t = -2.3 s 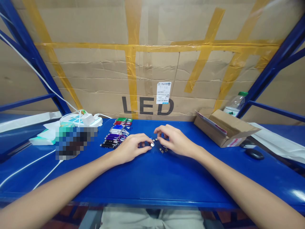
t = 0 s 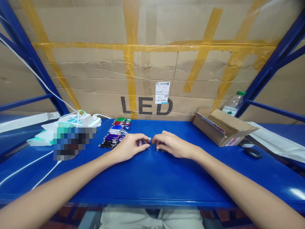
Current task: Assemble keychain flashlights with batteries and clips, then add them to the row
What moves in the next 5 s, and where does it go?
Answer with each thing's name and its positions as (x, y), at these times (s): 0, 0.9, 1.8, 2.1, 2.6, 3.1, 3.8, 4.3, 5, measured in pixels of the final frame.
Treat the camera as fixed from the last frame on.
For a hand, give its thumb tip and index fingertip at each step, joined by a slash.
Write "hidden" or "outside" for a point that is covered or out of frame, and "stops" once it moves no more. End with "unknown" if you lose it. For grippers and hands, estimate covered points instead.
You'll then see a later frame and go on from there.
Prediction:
right hand: (158, 146)/(154, 146) (156, 141)/(150, 135) (152, 141)/(148, 135) (152, 141)/(148, 136) (158, 137)/(154, 136) (160, 151)/(156, 148) (165, 150)/(160, 149) (159, 143)/(151, 137) (154, 143)/(148, 137)

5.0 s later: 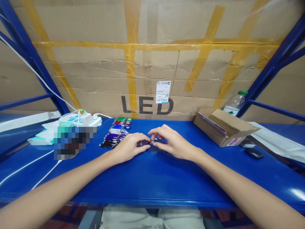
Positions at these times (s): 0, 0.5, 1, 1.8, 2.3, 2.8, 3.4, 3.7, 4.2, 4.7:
right hand: (154, 143)/(149, 137) (157, 142)/(149, 137) (157, 141)/(150, 137) (157, 137)/(154, 134) (156, 137)/(154, 136) (154, 140)/(153, 136) (154, 141)/(152, 137) (153, 142)/(152, 138) (154, 141)/(153, 137) (155, 138)/(153, 135)

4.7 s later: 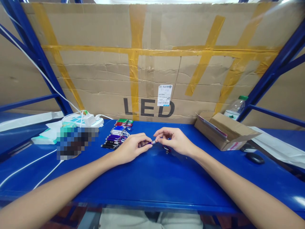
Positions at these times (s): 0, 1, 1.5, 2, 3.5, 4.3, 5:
right hand: (157, 140)/(154, 137) (158, 139)/(152, 138) (158, 139)/(152, 139) (161, 137)/(160, 141) (156, 143)/(156, 144) stops

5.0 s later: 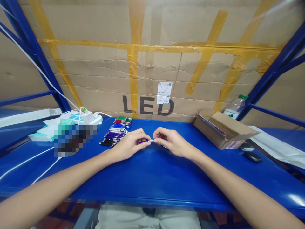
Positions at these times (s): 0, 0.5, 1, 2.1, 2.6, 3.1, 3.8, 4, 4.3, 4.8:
right hand: (154, 140)/(155, 141) (154, 140)/(156, 143) (154, 141)/(155, 144) (150, 145)/(154, 146) (150, 141)/(154, 143) (152, 141)/(154, 143) (152, 140)/(154, 144) (150, 143)/(154, 144) (150, 142)/(155, 144) (153, 140)/(154, 143)

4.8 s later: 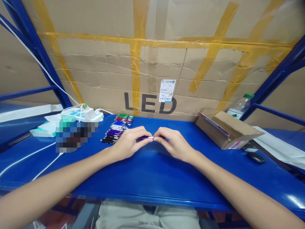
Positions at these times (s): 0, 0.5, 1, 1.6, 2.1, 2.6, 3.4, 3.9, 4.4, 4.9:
right hand: (155, 138)/(156, 141) (154, 138)/(155, 142) (151, 141)/(157, 143) (152, 143)/(157, 143) (151, 139)/(155, 141) (153, 138)/(154, 138) (157, 139)/(155, 141) (156, 139)/(154, 141) (153, 140)/(154, 143) (152, 138)/(155, 140)

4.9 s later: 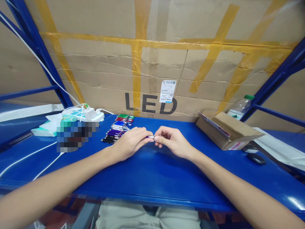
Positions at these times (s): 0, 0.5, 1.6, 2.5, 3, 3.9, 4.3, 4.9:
right hand: (153, 138)/(156, 140) (155, 135)/(158, 138) (154, 138)/(158, 141) (158, 137)/(157, 139) (157, 137)/(158, 141) (165, 129)/(166, 132) (164, 145)/(168, 144) (163, 145)/(167, 144)

